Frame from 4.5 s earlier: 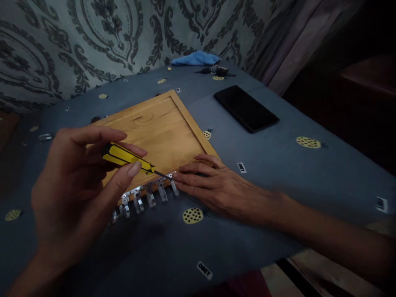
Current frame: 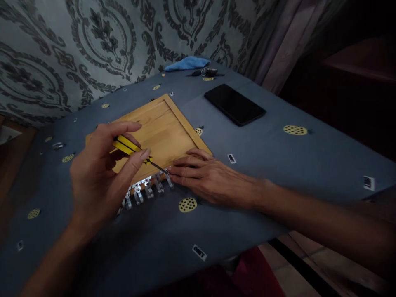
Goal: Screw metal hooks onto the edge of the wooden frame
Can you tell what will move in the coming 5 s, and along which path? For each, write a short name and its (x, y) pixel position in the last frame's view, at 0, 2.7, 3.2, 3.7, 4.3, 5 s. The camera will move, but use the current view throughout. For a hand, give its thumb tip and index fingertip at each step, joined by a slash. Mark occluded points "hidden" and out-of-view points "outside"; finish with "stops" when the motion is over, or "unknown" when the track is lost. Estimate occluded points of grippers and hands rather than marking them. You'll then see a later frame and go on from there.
yellow and black screwdriver: (135, 151) hidden (139, 143) (150, 148) (153, 154) (158, 145)

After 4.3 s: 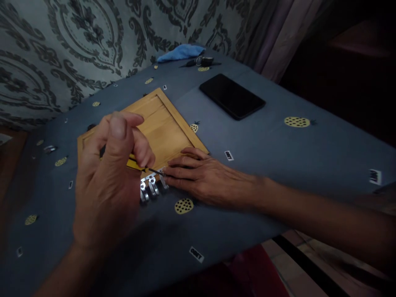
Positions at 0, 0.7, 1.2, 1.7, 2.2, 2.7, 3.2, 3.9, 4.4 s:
yellow and black screwdriver: (133, 163) (137, 154) (139, 158) (140, 159) (145, 158) (137, 163) (140, 146) (141, 149) (139, 159)
left hand: (124, 108)/(150, 128) (133, 83)/(160, 139) (142, 103)/(158, 129) (143, 99)/(149, 119) (163, 107)/(176, 145) (126, 100)/(149, 123) (156, 87)/(169, 150) (167, 109)/(172, 160) (131, 98)/(154, 125)

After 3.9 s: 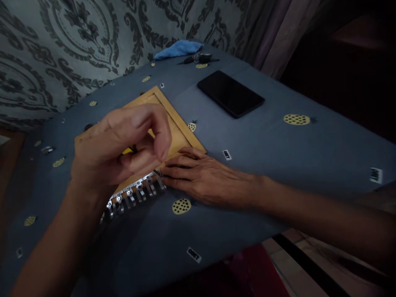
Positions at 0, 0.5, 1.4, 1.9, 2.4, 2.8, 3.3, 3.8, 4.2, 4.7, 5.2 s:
yellow and black screwdriver: (130, 152) (130, 162) (131, 165) (131, 158) (89, 154) (121, 159) (127, 169) (130, 146) (133, 150) (113, 155) (114, 156)
left hand: (156, 110)/(163, 162) (120, 98)/(144, 126) (127, 95)/(143, 125) (146, 116)/(155, 145) (30, 84)/(93, 121) (81, 92)/(126, 132) (113, 87)/(140, 130) (141, 95)/(148, 138) (159, 106)/(161, 152) (115, 97)/(143, 140) (85, 89)/(128, 126)

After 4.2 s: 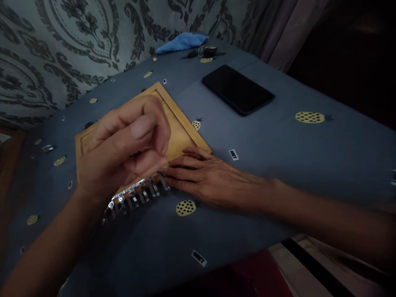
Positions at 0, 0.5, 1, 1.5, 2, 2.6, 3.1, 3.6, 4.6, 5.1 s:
yellow and black screwdriver: (137, 155) hidden (116, 160) (118, 160) (121, 163) (135, 144) (139, 159) (142, 157) (115, 156) (113, 155)

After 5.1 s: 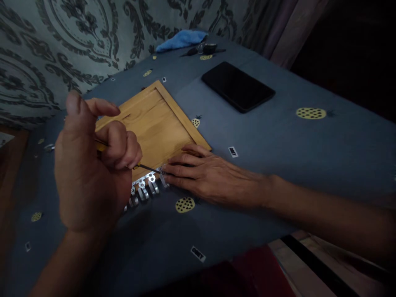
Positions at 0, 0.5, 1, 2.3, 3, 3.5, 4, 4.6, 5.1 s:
yellow and black screwdriver: (111, 151) (111, 157) (127, 161) (87, 155) (125, 160) (130, 163) hidden hidden hidden
left hand: (59, 89)/(114, 118) (81, 105)/(118, 128) (124, 119)/(139, 130) (76, 109)/(40, 104) (127, 129)/(129, 126) (119, 116)/(142, 134) (154, 113)/(160, 134) (163, 145)/(170, 160) (127, 132)/(147, 138)

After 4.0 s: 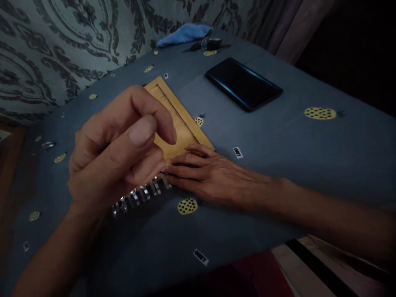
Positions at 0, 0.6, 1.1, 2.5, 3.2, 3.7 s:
yellow and black screwdriver: hidden hidden hidden (96, 167) (100, 156) (116, 147)
left hand: (161, 111)/(168, 135) (171, 147)/(177, 164) (131, 132)/(152, 139) (87, 123)/(107, 143) (84, 135)/(82, 134) (100, 144)/(104, 138)
right hand: (182, 184)/(164, 181) (183, 190)/(165, 182) (182, 189)/(165, 182) (183, 186)/(166, 182) (191, 160)/(172, 158) (191, 163)/(176, 157)

